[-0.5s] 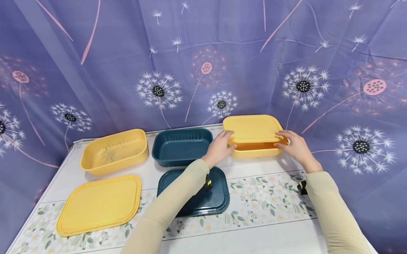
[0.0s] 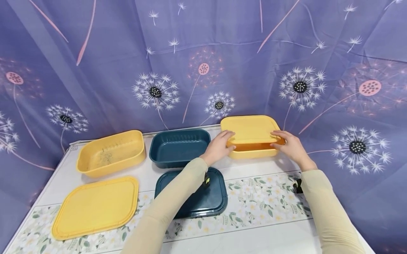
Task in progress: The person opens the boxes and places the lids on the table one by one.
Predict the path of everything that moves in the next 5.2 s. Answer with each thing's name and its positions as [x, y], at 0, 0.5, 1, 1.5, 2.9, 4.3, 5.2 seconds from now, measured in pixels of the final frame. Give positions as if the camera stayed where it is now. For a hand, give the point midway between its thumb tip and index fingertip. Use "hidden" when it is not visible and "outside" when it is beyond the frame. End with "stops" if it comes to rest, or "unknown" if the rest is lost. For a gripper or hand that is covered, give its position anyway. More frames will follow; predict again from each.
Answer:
yellow plastic lid: [251, 130] [250, 129] [250, 130] [251, 130] [251, 127] [256, 124] [263, 127]
left hand: [238, 140] [237, 140] [237, 142] [237, 142] [235, 133] [238, 128] [241, 125]
right hand: [273, 139] [273, 139] [274, 138] [275, 139] [277, 129] [286, 122] [295, 121]

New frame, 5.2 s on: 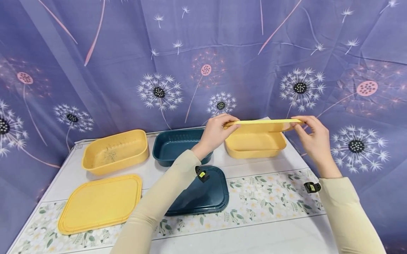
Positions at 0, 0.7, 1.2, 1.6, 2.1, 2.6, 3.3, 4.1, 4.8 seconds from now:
yellow plastic lid: [263, 126] [267, 143] [269, 157] [268, 167] [266, 175] [266, 180] [264, 175] [264, 175] [266, 179]
left hand: [242, 124] [244, 131] [244, 143] [244, 151] [243, 157] [241, 160] [240, 157] [241, 157] [241, 163]
right hand: [295, 120] [301, 123] [297, 133] [292, 142] [287, 151] [283, 155] [281, 152] [280, 151] [279, 156]

